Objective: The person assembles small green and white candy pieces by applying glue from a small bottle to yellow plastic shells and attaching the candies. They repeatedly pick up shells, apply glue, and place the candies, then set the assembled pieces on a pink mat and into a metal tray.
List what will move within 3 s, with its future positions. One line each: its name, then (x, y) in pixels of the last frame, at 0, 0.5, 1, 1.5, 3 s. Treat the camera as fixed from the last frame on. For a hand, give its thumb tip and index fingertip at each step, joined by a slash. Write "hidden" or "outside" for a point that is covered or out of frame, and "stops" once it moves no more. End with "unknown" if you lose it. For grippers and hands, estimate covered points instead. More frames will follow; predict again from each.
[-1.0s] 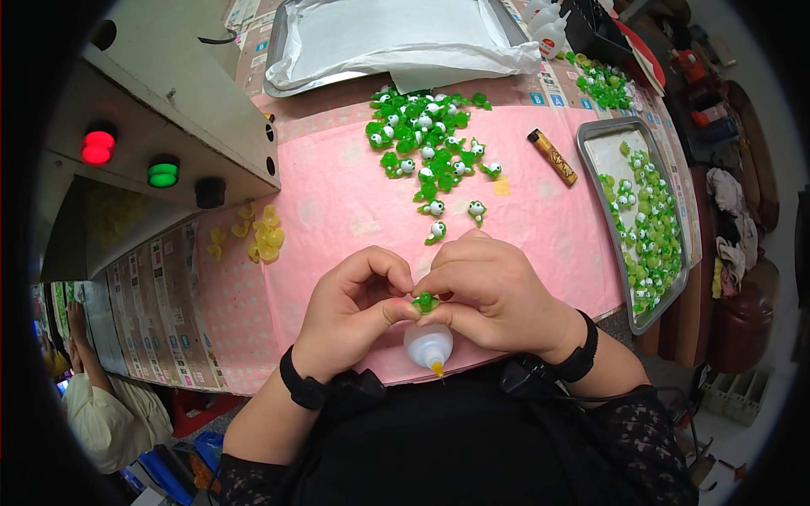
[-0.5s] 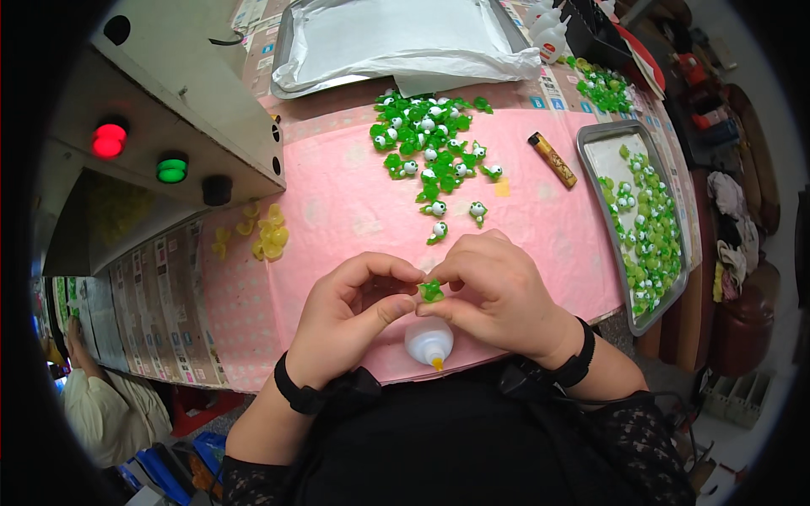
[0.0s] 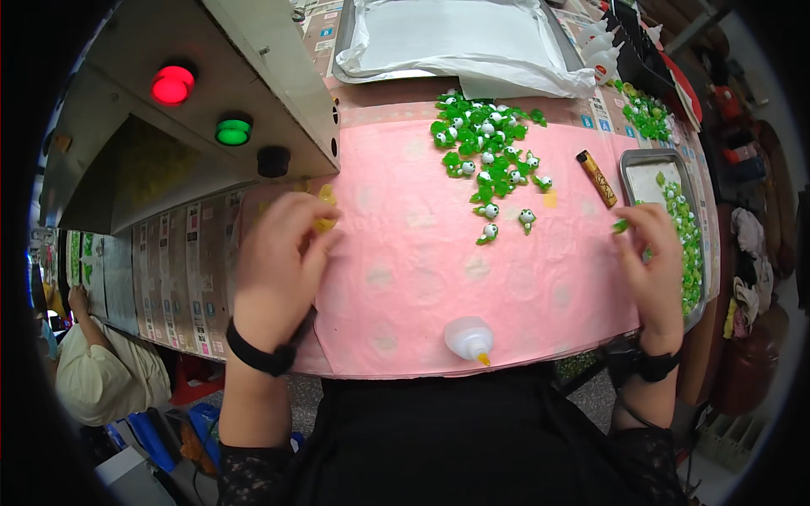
white glue bottle with yellow nozzle: (468, 339) (468, 339) (485, 335) (532, 288) (540, 317)
yellow plastic shell: hidden hidden (352, 260) hidden (441, 299)
left hand: (335, 239)/(334, 220) (334, 240)/(331, 221) (353, 251)/(348, 238) (392, 293)/(402, 280) (418, 297)/(440, 277)
right hand: (623, 241)/(622, 218) (570, 298)/(574, 249) (484, 347)/(470, 315) (512, 306)/(516, 251) (516, 339)/(552, 292)

